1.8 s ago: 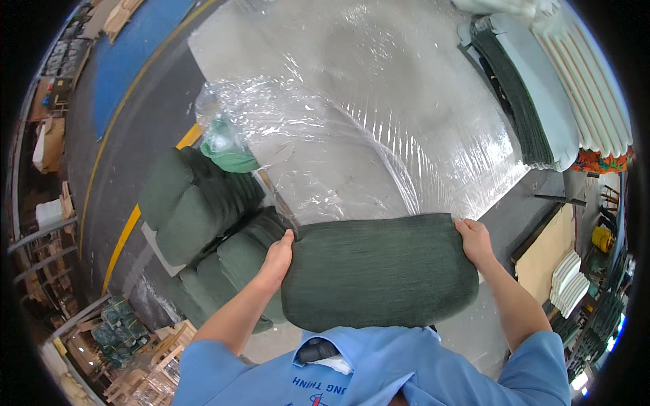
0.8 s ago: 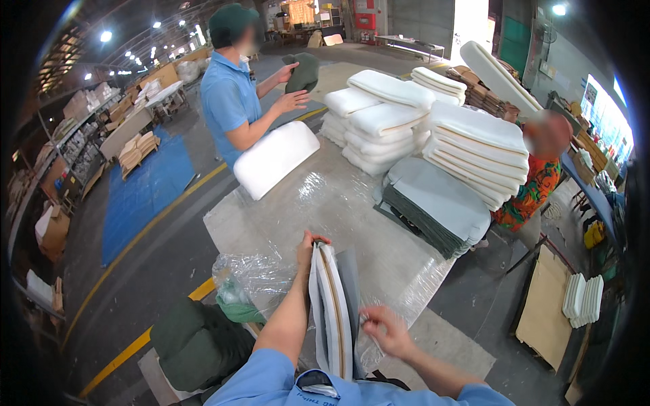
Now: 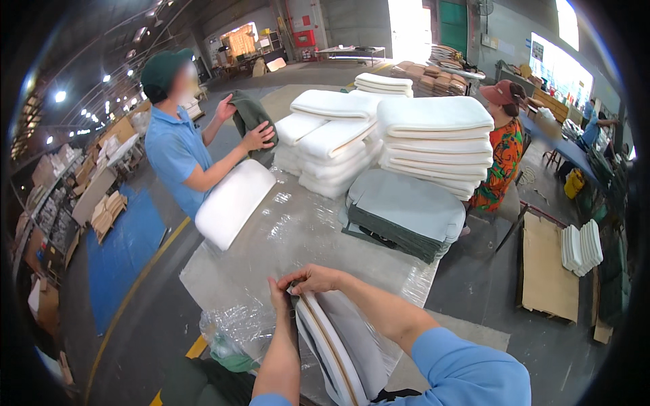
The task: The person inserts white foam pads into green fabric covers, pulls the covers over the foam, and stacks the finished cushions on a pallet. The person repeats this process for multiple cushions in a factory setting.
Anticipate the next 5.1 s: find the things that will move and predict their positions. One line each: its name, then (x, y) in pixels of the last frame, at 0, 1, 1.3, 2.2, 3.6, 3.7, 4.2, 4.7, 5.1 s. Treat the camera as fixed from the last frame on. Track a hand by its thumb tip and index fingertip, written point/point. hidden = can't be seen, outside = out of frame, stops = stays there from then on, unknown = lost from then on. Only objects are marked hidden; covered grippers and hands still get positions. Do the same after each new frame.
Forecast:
green fabric-covered foam cushion: (335, 345) (334, 335) (332, 337) (334, 345) (292, 365) (297, 370) (300, 348) (328, 339) (336, 329)
left hand: (261, 274)/(291, 269) (334, 254)/(338, 267) (331, 249)/(335, 256) (320, 327)/(338, 330) (215, 339)/(225, 340) (216, 355)/(226, 355) (257, 392)/(252, 381) outside/(317, 386) (301, 342)/(318, 336)
right hand: (292, 293)/(280, 288) (302, 288)/(299, 289) (305, 286)/(304, 287) (290, 299)/(293, 303) (368, 344)/(360, 335) (385, 341)/(376, 335) (360, 287)/(351, 295) (367, 260)/(356, 258) (330, 303)/(351, 284)

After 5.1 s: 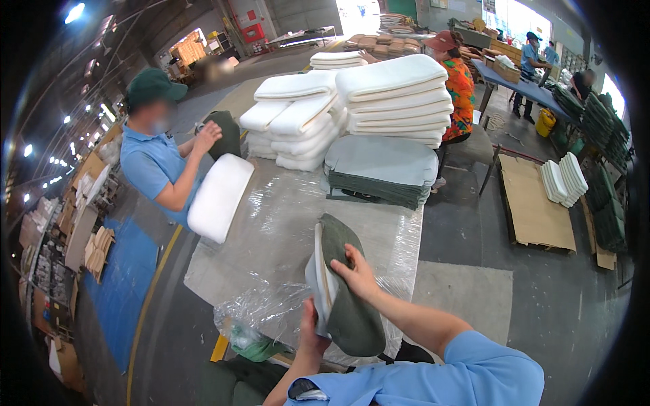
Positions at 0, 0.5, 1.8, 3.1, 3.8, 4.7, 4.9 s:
green fabric-covered foam cushion: (343, 287) (372, 284) (373, 286) (369, 287) (365, 283) (356, 237) (354, 237)
left hand: (314, 305)/(329, 297) (359, 253)/(342, 228) (359, 217)/(362, 222) (352, 225)/(356, 229) (348, 227)/(352, 230) (332, 207)/(336, 203) (358, 267)/(333, 196)
right hand: (332, 264)/(347, 244) (359, 229)/(371, 218) (362, 236)/(370, 242) (354, 213)/(353, 216) (353, 209)/(350, 221) (369, 160)/(358, 172) (368, 186)/(364, 185)

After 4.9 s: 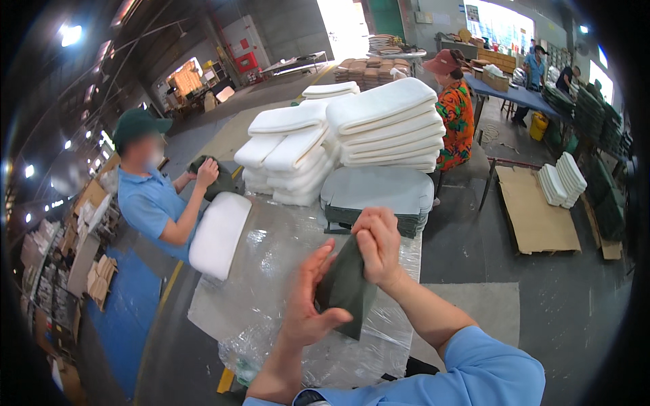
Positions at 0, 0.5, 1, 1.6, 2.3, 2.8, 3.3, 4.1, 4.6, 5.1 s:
green fabric-covered foam cushion: (347, 284) (318, 320) (301, 368) (344, 380) (370, 377) (366, 378) (370, 378) (344, 323) (329, 318) (354, 364)
left hand: (350, 318)/(325, 245) (322, 350)/(290, 314) outside/(263, 397) outside/(290, 398) (351, 358)/(345, 350) (333, 370)/(326, 372) (330, 368)/(324, 376) (294, 365)/(280, 359) (269, 358)/(300, 350) (336, 355)/(337, 359)
right hand: (361, 231)/(357, 229) (338, 249)/(321, 269) (327, 308)/(327, 312) (409, 302)/(404, 317) (389, 338)/(395, 332) (377, 321)/(381, 318) (376, 323)/(377, 329) (400, 288)/(401, 280) (406, 345)/(393, 323) (386, 371)/(360, 368)

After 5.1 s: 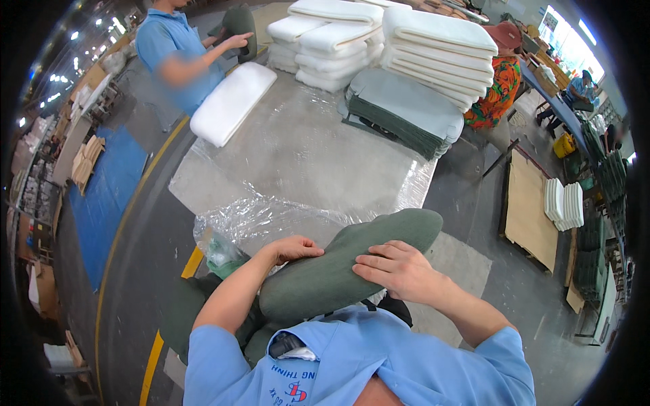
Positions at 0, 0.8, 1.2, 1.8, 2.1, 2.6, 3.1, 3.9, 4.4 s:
green fabric-covered foam cushion: (345, 266) (354, 287) (361, 302) (361, 276) (353, 285) (356, 281) (357, 283) (345, 245) (356, 239)
left hand: (324, 252)/(322, 257) (324, 253)/(319, 255) (322, 255)/(315, 260) (328, 299)/(330, 285) (309, 285)/(310, 275) (343, 285)/(338, 270) (309, 280)/(298, 268) (298, 243)/(275, 244) (293, 243)/(277, 246)
right hand: (383, 281)/(361, 269) (351, 249)/(354, 241) (348, 245)/(352, 240) (343, 304)/(338, 282) (393, 254)/(394, 243) (359, 275)/(363, 263) (401, 244)/(415, 234) (378, 226)/(395, 198) (318, 275)/(317, 241)

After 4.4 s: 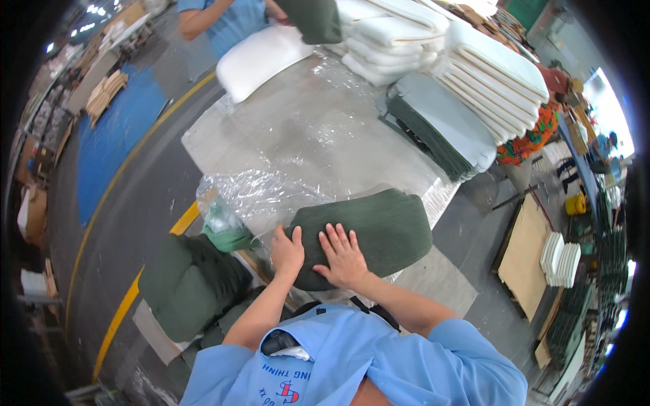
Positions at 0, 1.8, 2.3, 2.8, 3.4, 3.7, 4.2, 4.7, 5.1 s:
green fabric-covered foam cushion: (361, 239) (306, 276) (253, 340) (231, 350) (234, 343) (242, 340) stops
left hand: (298, 228)/(279, 226) (314, 347)/(306, 331) (303, 370)/(310, 352) (296, 385)/(298, 381) (348, 405)/outside (310, 390)/(312, 391) (261, 324)/(260, 318) (408, 283)/(403, 277) (406, 208)/(403, 205)
right hand: (315, 266)/(323, 232) (326, 217)/(307, 198) (259, 344)/(248, 327) (246, 314)/(249, 301) (260, 312)/(259, 302) (276, 330)/(274, 322) (408, 285)/(407, 283) (470, 292)/(469, 295) (473, 250)/(471, 246)

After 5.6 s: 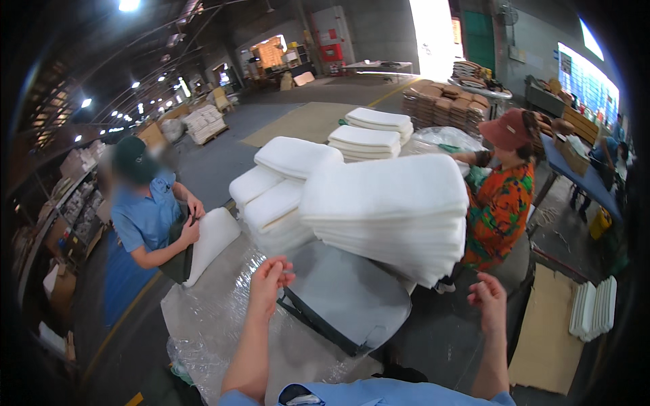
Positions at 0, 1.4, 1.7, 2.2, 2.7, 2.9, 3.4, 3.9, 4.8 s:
white foam pad: (386, 188) (311, 330) (260, 380) (275, 386) (279, 386) (276, 387) (267, 387) (258, 399) (260, 401)
left hand: (281, 262)/(285, 258) (252, 373)/(259, 373) outside outside outside outside (203, 404)/(216, 404) outside outside/(253, 394)
right hand: (481, 284)/(479, 277) (379, 285)/(375, 280) (319, 341)/(317, 337) (330, 349)/(331, 343) (335, 347)/(337, 353) (327, 335)/(331, 342) (304, 336)/(306, 345) (303, 356)/(303, 365) (302, 289)/(307, 280)

